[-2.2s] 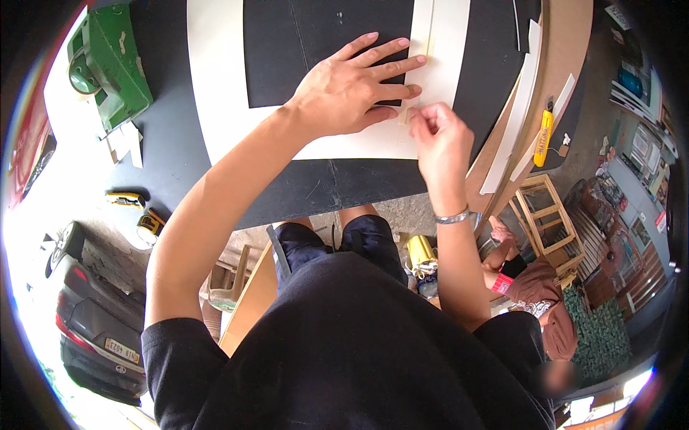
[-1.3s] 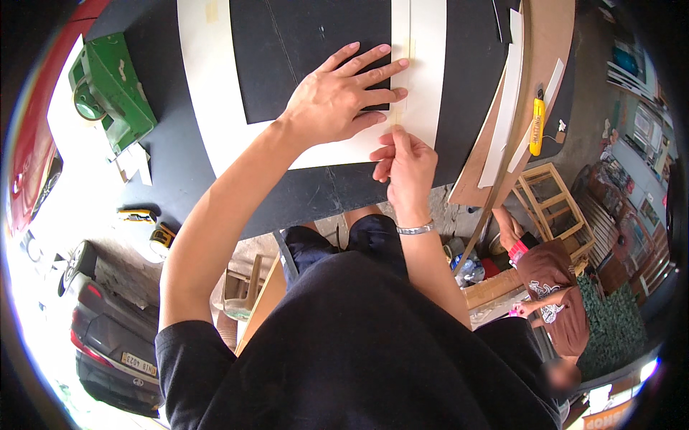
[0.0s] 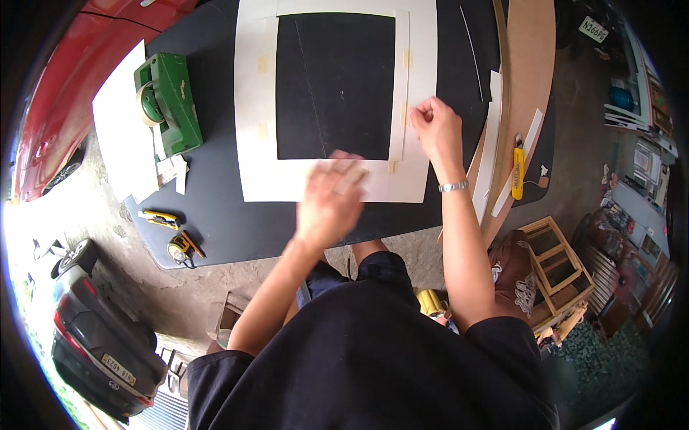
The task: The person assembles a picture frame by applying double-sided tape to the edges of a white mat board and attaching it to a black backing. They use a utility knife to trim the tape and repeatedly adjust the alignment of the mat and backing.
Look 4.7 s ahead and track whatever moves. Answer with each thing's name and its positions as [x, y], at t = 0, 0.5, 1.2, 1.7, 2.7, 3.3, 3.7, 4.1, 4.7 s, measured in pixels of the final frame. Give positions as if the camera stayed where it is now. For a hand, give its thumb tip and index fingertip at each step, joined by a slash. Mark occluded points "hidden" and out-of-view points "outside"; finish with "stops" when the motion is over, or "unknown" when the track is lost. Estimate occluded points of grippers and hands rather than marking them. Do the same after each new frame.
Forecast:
white mat board with window: [335, 86] [335, 86] [335, 86] [335, 86] [335, 86] [333, 83] [321, 85] [124, 113] [261, 219]
left hand: [360, 196]/[365, 174] [401, 215]/[401, 186] [402, 214]/[402, 188] [399, 222]/[400, 191] [264, 190]/[247, 177] [251, 148]/[241, 145] [465, 301]/[391, 145] [89, 334]/[70, 303] [55, 284]/[48, 254]
right hand: [413, 109]/[420, 115] [411, 100]/[419, 108] [413, 45]/[420, 51] [428, 113]/[437, 125] [378, 181]/[390, 157] [429, 139]/[432, 145] [455, 246]/[464, 241] [321, 386]/[342, 398] [504, 221]/[487, 184]

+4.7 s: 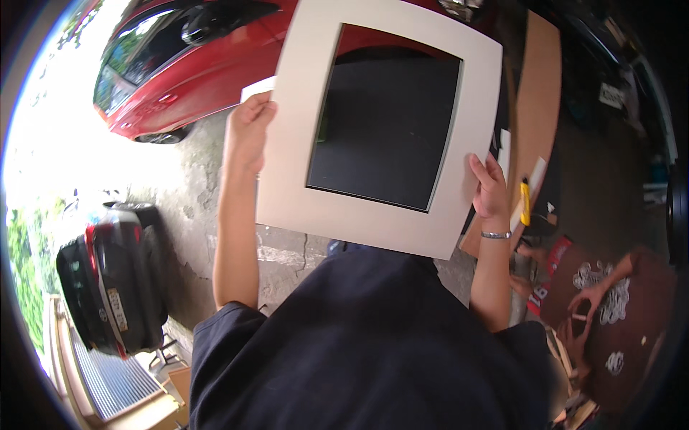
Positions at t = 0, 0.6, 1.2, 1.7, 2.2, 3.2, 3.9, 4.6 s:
white mat board with window: [384, 118] [437, 107] [480, 121] [412, 177] [408, 168] stops
short black-and-white mat strip: [490, 115] [490, 115] [490, 115] [490, 115] [495, 112] [466, 191] stops
long brass-colored ruler: [511, 150] [511, 150] [511, 150] [511, 150] [511, 150] [506, 206] [491, 209] [492, 203]
left hand: [274, 104]/[278, 95] [339, 49]/[345, 43] [384, 140]/[386, 139] [344, 208]/[341, 203] [323, 195]/[322, 190] [468, 195]/[463, 194] [485, 199]/[486, 193] [483, 200]/[497, 188]
right hand: [475, 156]/[467, 145] [510, 174]/[503, 162] [481, 191]/[482, 182] [449, 237]/[442, 237] [505, 141]/[512, 139] [493, 262]/[508, 267] [481, 273]/[483, 282] [474, 272]/[476, 281]

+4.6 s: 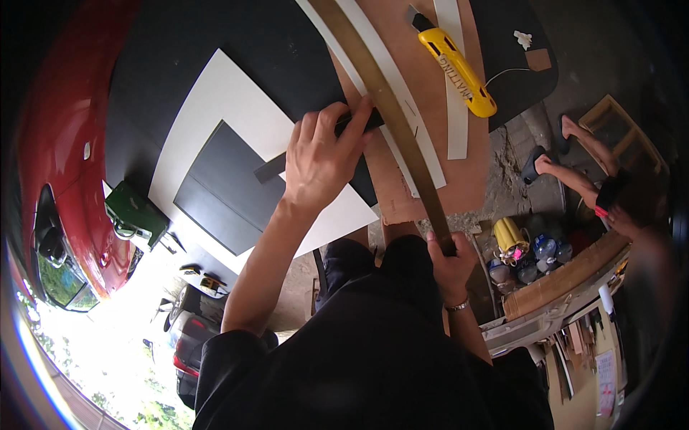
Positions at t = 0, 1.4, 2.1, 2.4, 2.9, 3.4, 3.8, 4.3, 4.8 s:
long brass-colored ruler: [390, 110] [385, 114] [389, 119] [390, 120] [389, 123] [382, 135] [372, 157] stops
yellow utility knife with lettering: [455, 68] [455, 68] [455, 68] [455, 68] [455, 68] [455, 68] [449, 45] [417, 127] [415, 138]
left hand: [360, 136]/[366, 103] [386, 114]/[350, 31] [384, 108]/[346, 32] [382, 105]/[347, 29] [383, 104]/[351, 30] [385, 107]/[353, 29] [385, 109]/[356, 33] unknown
right hand: [430, 235]/[441, 244] [408, 232]/[420, 239] [406, 226]/[418, 218] [406, 225]/[418, 218] [406, 224]/[418, 216] [449, 221]/[471, 210] [441, 46]/[456, 20] [409, 129]/[410, 95] [408, 143]/[409, 108]

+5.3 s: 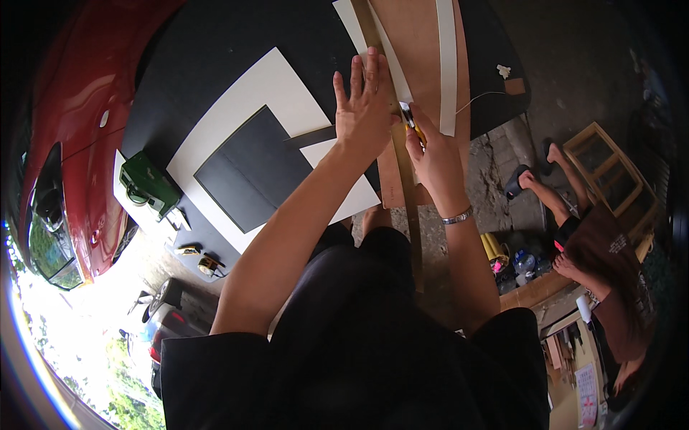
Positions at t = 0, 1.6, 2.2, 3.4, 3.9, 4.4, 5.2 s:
short black-and-white mat strip: [334, 132] [344, 153] [205, 264] [173, 265] [162, 267] [160, 264] [166, 276]
yellow utility knife with lettering: [416, 130] [436, 112] [425, 104] stops
small piece of masking tape: hidden hidden hidden [171, 246] [165, 284] [164, 282] [163, 289]
left hand: [392, 116]/[382, 58] [348, 170]/[328, 156] [207, 292]/[212, 283] [165, 282]/[165, 272] [161, 287]/[161, 277] [161, 286]/[160, 278] [152, 288]/[155, 285]
right hand: [410, 134]/[412, 106] [436, 121]/[454, 94] [234, 307]/[215, 311] [173, 251]/[169, 242] [159, 283]/[165, 280] [160, 281]/[167, 276] [171, 233]/[174, 225]

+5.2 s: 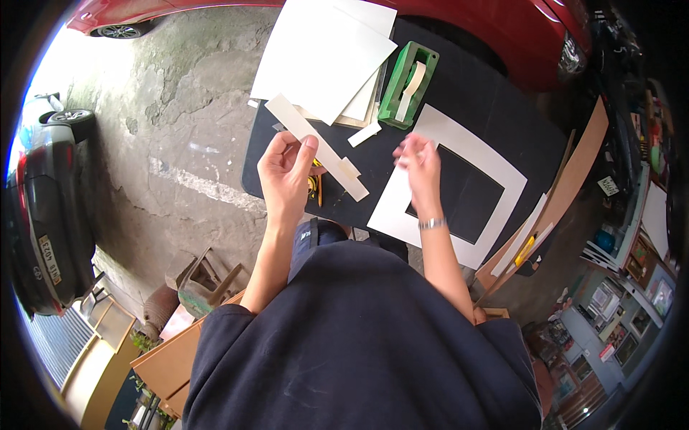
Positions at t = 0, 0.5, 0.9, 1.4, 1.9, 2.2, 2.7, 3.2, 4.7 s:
short black-and-white mat strip: [318, 147] [323, 158] [349, 158] [405, 179] [423, 191] [441, 214] [465, 231] [471, 235] [454, 229]
small piece of masking tape: [350, 169] [353, 180] [371, 185] [420, 213] [435, 226] [445, 246] [465, 262] [468, 265] [456, 260]
small piece of masking tape: hidden [403, 121] [404, 153] [416, 173] [432, 179] [445, 199] [477, 221] [481, 231] [465, 222]
left hand: [314, 138]/[313, 139] [319, 146]/[314, 141] [340, 144]/[341, 136] [404, 168]/[405, 159] [424, 183]/[423, 174] [440, 203]/[440, 196] [468, 219]/[466, 212] [473, 224]/[471, 218] [458, 219]/[455, 215]
right hand: [403, 143]/[401, 139] [399, 121]/[397, 127] [404, 157]/[406, 150] [420, 165]/[419, 170] [434, 176]/[434, 182] [445, 196]/[455, 199] [483, 223]/[479, 223] [487, 229]/[484, 230] [456, 234]/[459, 232]

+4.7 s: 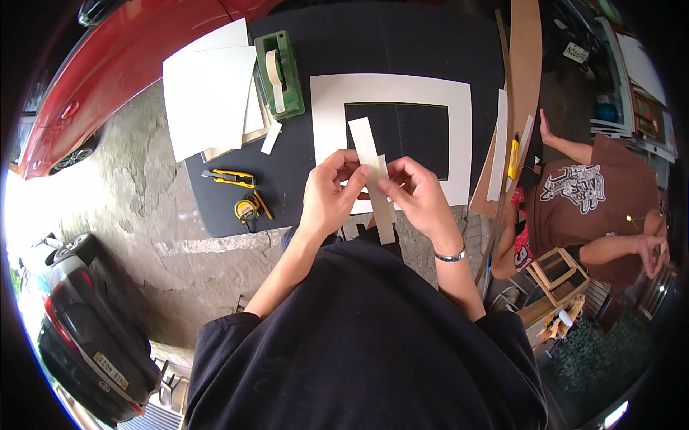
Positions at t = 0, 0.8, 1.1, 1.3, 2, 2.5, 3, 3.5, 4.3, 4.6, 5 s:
white mat board with window: [397, 142] [397, 142] [399, 142] [407, 139] [423, 141] stops
short black-and-white mat strip: [372, 181] [420, 155] [427, 140] [426, 136] [454, 157] stops
small piece of masking tape: [392, 212] [430, 171] [440, 154] [442, 151] hidden hidden hidden hidden hidden hidden hidden
small piece of masking tape: [382, 167] [425, 140] [430, 130] [428, 127] hidden hidden hidden hidden hidden hidden hidden
left hand: [366, 169]/[367, 166] [422, 141]/[414, 147] [423, 129]/[421, 134] [419, 126]/[419, 130] [456, 148]/[456, 154] [457, 143]/[456, 150] stops
right hand: [379, 184]/[385, 180] [452, 164]/[477, 156] [446, 162]/[467, 159] [464, 160]/[467, 166] [483, 153]/[479, 152] [477, 116]/[465, 115] [479, 115]/[463, 110] stops

